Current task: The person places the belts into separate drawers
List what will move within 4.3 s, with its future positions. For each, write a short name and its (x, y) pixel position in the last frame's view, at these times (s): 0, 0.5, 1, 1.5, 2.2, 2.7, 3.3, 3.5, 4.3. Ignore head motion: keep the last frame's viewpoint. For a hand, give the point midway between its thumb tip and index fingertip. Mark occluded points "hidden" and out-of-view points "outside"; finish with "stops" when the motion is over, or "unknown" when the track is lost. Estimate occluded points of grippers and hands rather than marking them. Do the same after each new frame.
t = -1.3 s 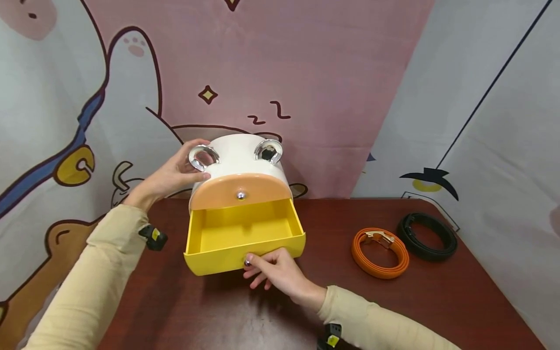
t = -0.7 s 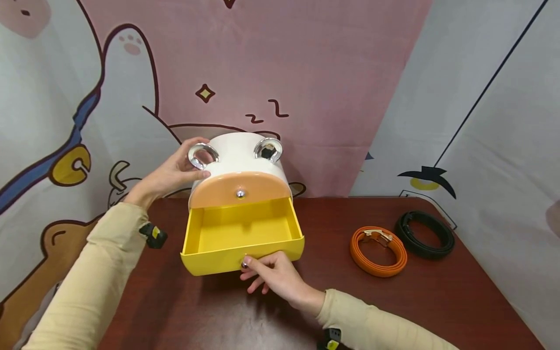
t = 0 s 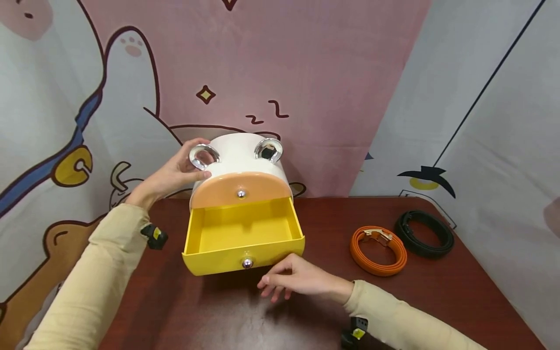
coiled orange belt: (378, 251) (378, 251) (378, 251) (378, 251) (378, 251) (375, 252) (368, 257) (364, 257) (355, 254)
right hand: (267, 284) (308, 275) (333, 252) (358, 237) (376, 229) (379, 226) (377, 235) (373, 236) (367, 232)

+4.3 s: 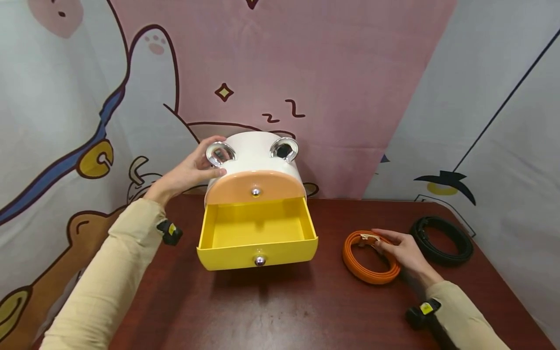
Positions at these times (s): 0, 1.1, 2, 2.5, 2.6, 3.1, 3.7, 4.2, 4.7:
coiled orange belt: (372, 258) (361, 239) (360, 223) (352, 220) (348, 219) (330, 219) (304, 222) (292, 221) (275, 225)
right hand: (381, 236) (373, 217) (370, 198) (359, 194) (356, 193) (338, 194) (314, 198) (303, 197) (289, 203)

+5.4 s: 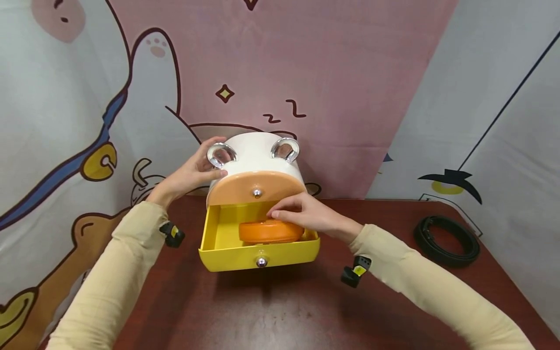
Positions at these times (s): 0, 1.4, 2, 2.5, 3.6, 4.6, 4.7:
coiled orange belt: (271, 230) (261, 223) stops
right hand: (277, 217) (269, 227) (273, 225) (271, 229) (279, 255) (270, 275) (271, 277)

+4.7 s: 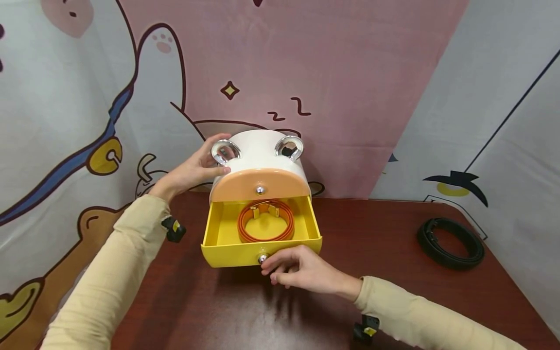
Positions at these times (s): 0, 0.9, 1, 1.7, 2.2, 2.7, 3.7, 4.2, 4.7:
yellow drawer: (262, 245) (262, 245) (261, 245) (262, 240) (261, 232) (261, 226) (261, 214) stops
right hand: (272, 275) (269, 270) (268, 268) (269, 258) (267, 249) (267, 242) (267, 224) (266, 218) (270, 225)

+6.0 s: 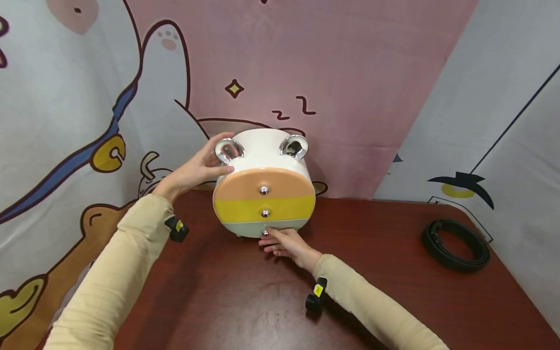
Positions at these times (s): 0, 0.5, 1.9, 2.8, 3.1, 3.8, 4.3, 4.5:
pale green drawer: (263, 229) (263, 230) (266, 247) (267, 259) stops
right hand: (269, 234) (269, 235) (270, 265) (273, 283) (272, 288) (288, 303) (309, 301) (316, 299)

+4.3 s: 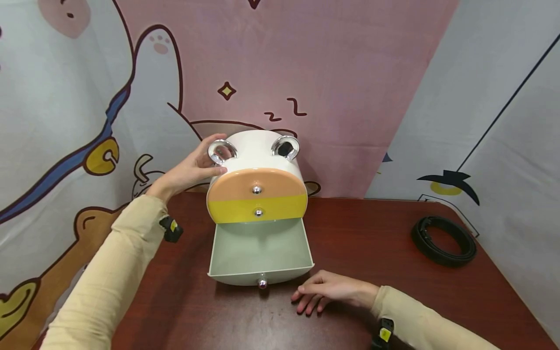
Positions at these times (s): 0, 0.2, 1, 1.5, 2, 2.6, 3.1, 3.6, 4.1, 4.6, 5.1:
coiled black belt: (444, 241) (444, 241) (444, 241) (444, 241) (444, 241) (444, 241) (444, 241) (444, 241) (443, 242) (435, 243) (421, 242)
right hand: (302, 298) (309, 295) (339, 263) (363, 251) (389, 242) (429, 228) (457, 224) (473, 228) (470, 232) (457, 231) (441, 229)

